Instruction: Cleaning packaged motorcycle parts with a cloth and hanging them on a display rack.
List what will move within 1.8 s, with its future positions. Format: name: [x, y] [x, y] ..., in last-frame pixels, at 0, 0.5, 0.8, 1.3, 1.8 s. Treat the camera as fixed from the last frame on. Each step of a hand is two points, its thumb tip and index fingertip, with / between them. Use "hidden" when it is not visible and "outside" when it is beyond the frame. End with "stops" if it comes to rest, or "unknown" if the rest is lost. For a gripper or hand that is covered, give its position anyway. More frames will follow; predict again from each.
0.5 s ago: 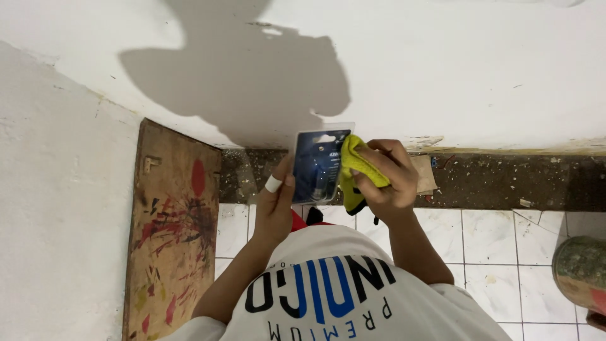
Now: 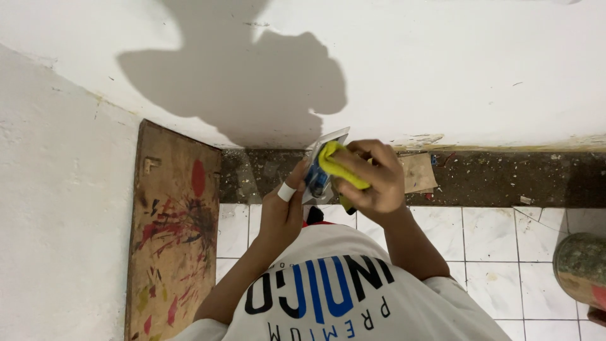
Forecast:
yellow cleaning cloth: [341, 170] [341, 170] [329, 177] [319, 184] [341, 173]
right hand: [339, 172]/[335, 155] [339, 171]/[335, 153] [327, 183]/[323, 168] [315, 190]/[315, 175] [337, 174]/[335, 155]

